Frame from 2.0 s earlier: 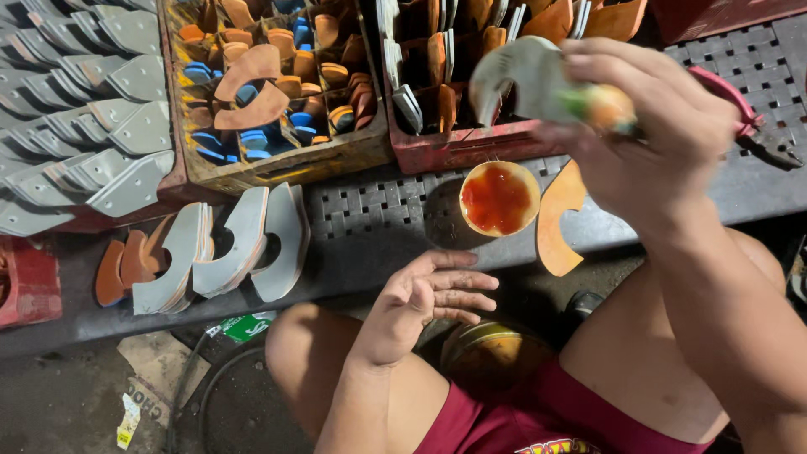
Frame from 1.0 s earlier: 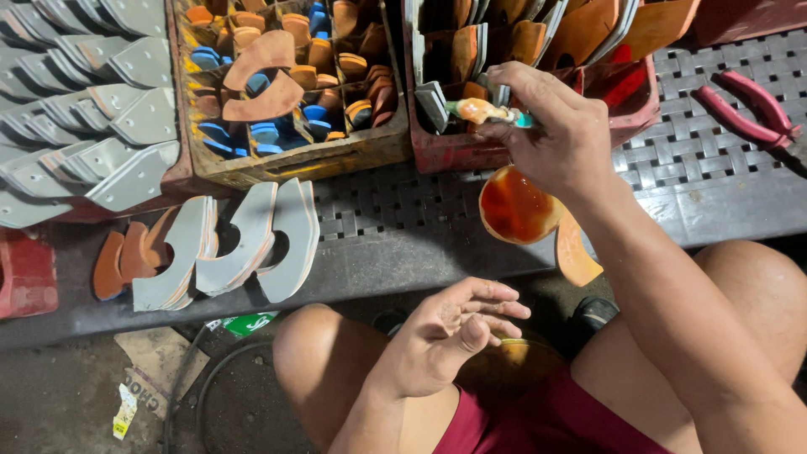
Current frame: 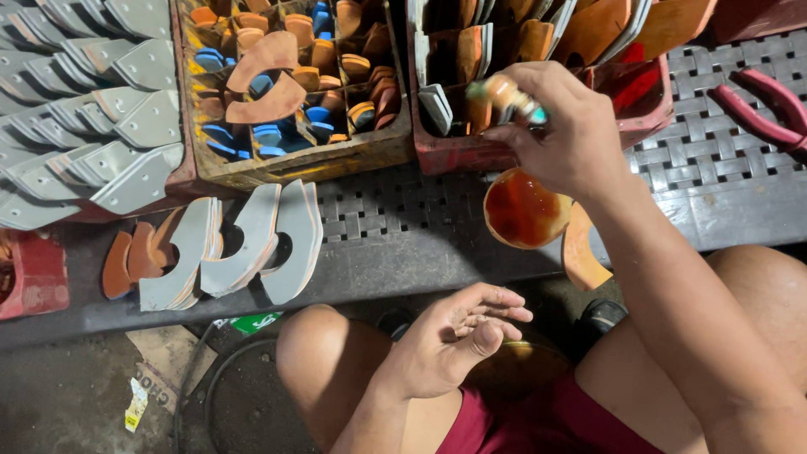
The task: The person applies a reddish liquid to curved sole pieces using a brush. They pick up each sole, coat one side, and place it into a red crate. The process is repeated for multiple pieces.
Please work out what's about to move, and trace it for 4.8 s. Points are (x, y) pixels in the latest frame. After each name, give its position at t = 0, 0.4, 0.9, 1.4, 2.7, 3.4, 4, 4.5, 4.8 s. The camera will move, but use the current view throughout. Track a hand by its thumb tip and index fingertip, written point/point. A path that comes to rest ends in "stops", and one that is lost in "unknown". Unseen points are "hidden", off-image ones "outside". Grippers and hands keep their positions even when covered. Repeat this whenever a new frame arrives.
glue-covered toothbrush: (517, 101) (499, 127) (672, 228) (670, 354) (580, 201) (534, 256) (535, 233) (536, 209) (495, 254)
orange curved sole piece: (577, 250) (577, 250) (577, 250) (587, 289) (428, 223) (417, 213) (416, 218) (472, 236) (478, 229)
left hand: (495, 332)/(516, 304) (497, 332)/(515, 304) (505, 332)/(511, 302) (571, 322)/(579, 319) (430, 281)/(419, 263) (412, 266)/(408, 246) (417, 272)/(412, 256) (468, 291)/(462, 277) (470, 291)/(462, 276)
right hand: (497, 131)/(504, 78) (513, 141)/(500, 75) (577, 226)/(649, 188) (565, 360)/(614, 336) (611, 219)/(614, 197) (572, 274)/(570, 265) (699, 252)/(680, 231) (552, 242)/(550, 214) (527, 274)/(526, 246)

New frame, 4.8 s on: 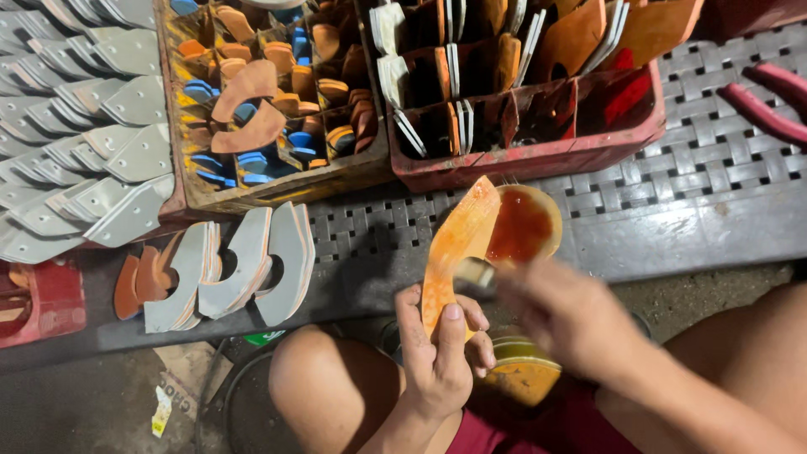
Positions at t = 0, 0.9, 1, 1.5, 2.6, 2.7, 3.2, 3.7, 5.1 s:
glue-covered toothbrush: (477, 271) (530, 270) (539, 214) (475, 286) (475, 284) (485, 263) (566, 241) (575, 275) (598, 207)
orange curved sole piece: (451, 250) (450, 251) (452, 249) (448, 259) (441, 261) (442, 261) (517, 270) (520, 265) (509, 265)
left hand: (451, 310)/(446, 293) (439, 306)/(437, 304) (440, 305)/(437, 303) (399, 343)/(439, 303) (379, 324)/(429, 298) (381, 319)/(426, 299) (495, 336)/(469, 291) (496, 331)/(477, 290) (489, 329)/(465, 284)
right hand: (511, 292)/(507, 264) (578, 289)/(550, 250) (578, 264)/(560, 230) (522, 300)/(501, 278) (507, 298)/(502, 266) (514, 290)/(511, 261) (612, 261)/(604, 237) (631, 295)/(619, 279) (630, 253)/(625, 228)

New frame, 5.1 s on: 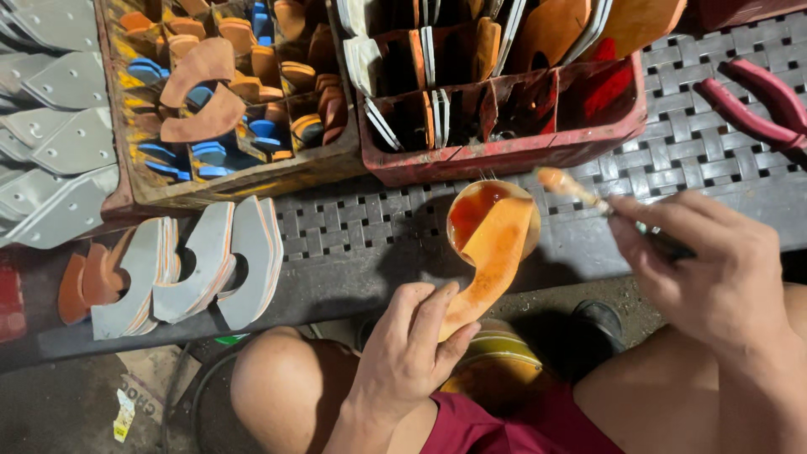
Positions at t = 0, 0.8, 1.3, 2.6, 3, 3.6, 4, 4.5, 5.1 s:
glue-covered toothbrush: (590, 199) (504, 286) (531, 286) (518, 212) (564, 204) (504, 282) (744, 250) (492, 288) (489, 275)
orange curved sole piece: (497, 262) (487, 262) (487, 262) (392, 254) (381, 253) (375, 257) (424, 285) (464, 326) (450, 323)
left hand: (475, 329)/(450, 282) (485, 345)/(417, 259) (487, 345)/(417, 259) (448, 316)/(424, 264) (437, 311)/(414, 262) (421, 303)/(404, 259) (441, 332)/(451, 287) (467, 394)/(489, 341) (471, 392)/(480, 337)
right hand: (622, 249)/(617, 223) (551, 309)/(525, 283) (574, 304)/(557, 277) (541, 247)/(565, 222) (582, 234)/(610, 216) (542, 299)/(547, 270) (636, 277)/(614, 246) (548, 281)/(535, 250) (538, 280)/(531, 254)

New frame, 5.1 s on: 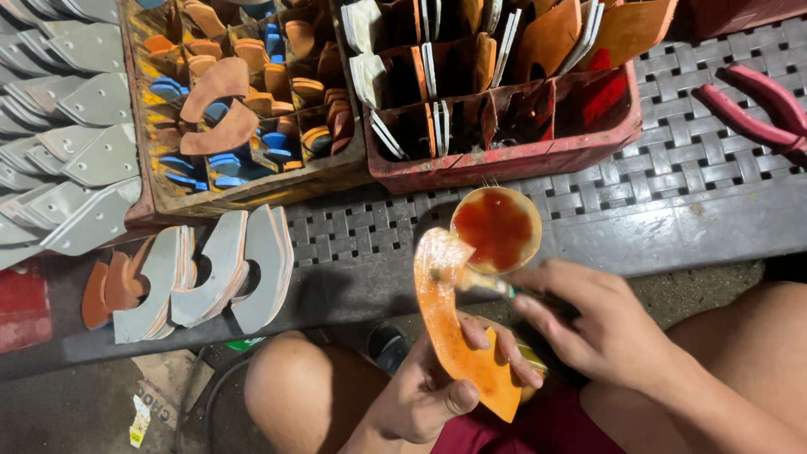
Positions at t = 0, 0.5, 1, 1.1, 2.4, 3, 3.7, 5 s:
glue-covered toothbrush: (487, 282) (527, 248) (517, 286) (528, 270) (577, 220) (496, 428) (487, 155) hidden
orange curved sole piece: (448, 328) (467, 281) (475, 285) (477, 287) (460, 279) (451, 273) (486, 115) (460, 146)
left hand: (468, 394)/(477, 341) (439, 324)/(436, 281) (429, 327)/(437, 286) (429, 329)/(440, 288) (438, 330)/(430, 288) (418, 345)/(474, 280) (440, 364)/(487, 313) (360, 335)/(353, 326)
right hand: (534, 288)/(527, 262) (582, 277)/(576, 257) (565, 284)/(561, 262) (565, 282)/(562, 261) (567, 281)/(583, 200) (502, 342)/(472, 338) (520, 150)/(500, 100) unknown

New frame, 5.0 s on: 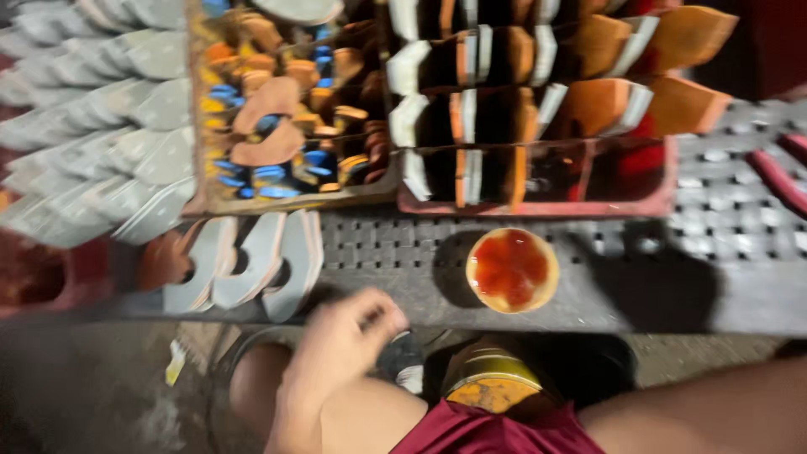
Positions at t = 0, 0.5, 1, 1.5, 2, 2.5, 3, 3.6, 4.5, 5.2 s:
glue-covered toothbrush: hidden hidden hidden (691, 331) (629, 327) (646, 319) (693, 332) (548, 254) (555, 296) (542, 320)
gray curved sole pieces: (299, 265) (299, 230) (339, 309) (557, 422) (522, 407) (568, 335) (591, 374) (421, 356) (436, 338) (475, 352)
pale orange curved sole piece: hidden hidden (355, 291) (502, 402) (549, 386) (673, 268) stops
left hand: (395, 326)/(389, 314) (315, 261)/(297, 242) (355, 332)/(344, 300) (479, 387)/(492, 359) (521, 393)/(477, 351) (520, 366)/(516, 347) (573, 430)/(542, 378) (422, 389)/(430, 394) (429, 370)/(446, 387) (471, 378)/(477, 394)

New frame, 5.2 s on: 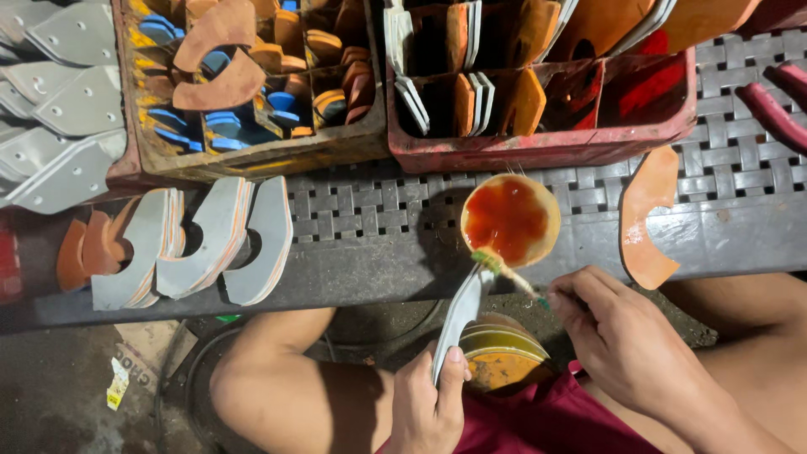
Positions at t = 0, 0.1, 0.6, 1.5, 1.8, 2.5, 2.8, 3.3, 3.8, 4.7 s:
glue-covered toothbrush: (520, 281) (514, 307) (577, 270) (519, 281) (576, 223) (550, 244) (497, 318) (497, 318) (534, 249) (576, 264)
gray curved sole pieces: (459, 315) (456, 315) (450, 300) (478, 279) (472, 280) (477, 279) (475, 280) (478, 281) (466, 277) (514, 288)
left hand: (455, 350)/(462, 366) (452, 351)/(459, 369) (425, 342)/(459, 363) (459, 319)/(490, 338) (449, 322)/(481, 341) (446, 321)/(480, 337) (403, 335)/(485, 335) (390, 339)/(483, 332) (403, 318)/(476, 331) (505, 344)/(469, 313)
right hand: (562, 310)/(561, 302) (564, 317)/(559, 316) (592, 316)/(585, 278) (552, 307)/(542, 274) (600, 259)/(599, 229) (588, 285)/(580, 252) (563, 338)/(526, 304) (561, 333)/(535, 301) (565, 290)/(561, 257) (624, 295)/(605, 262)

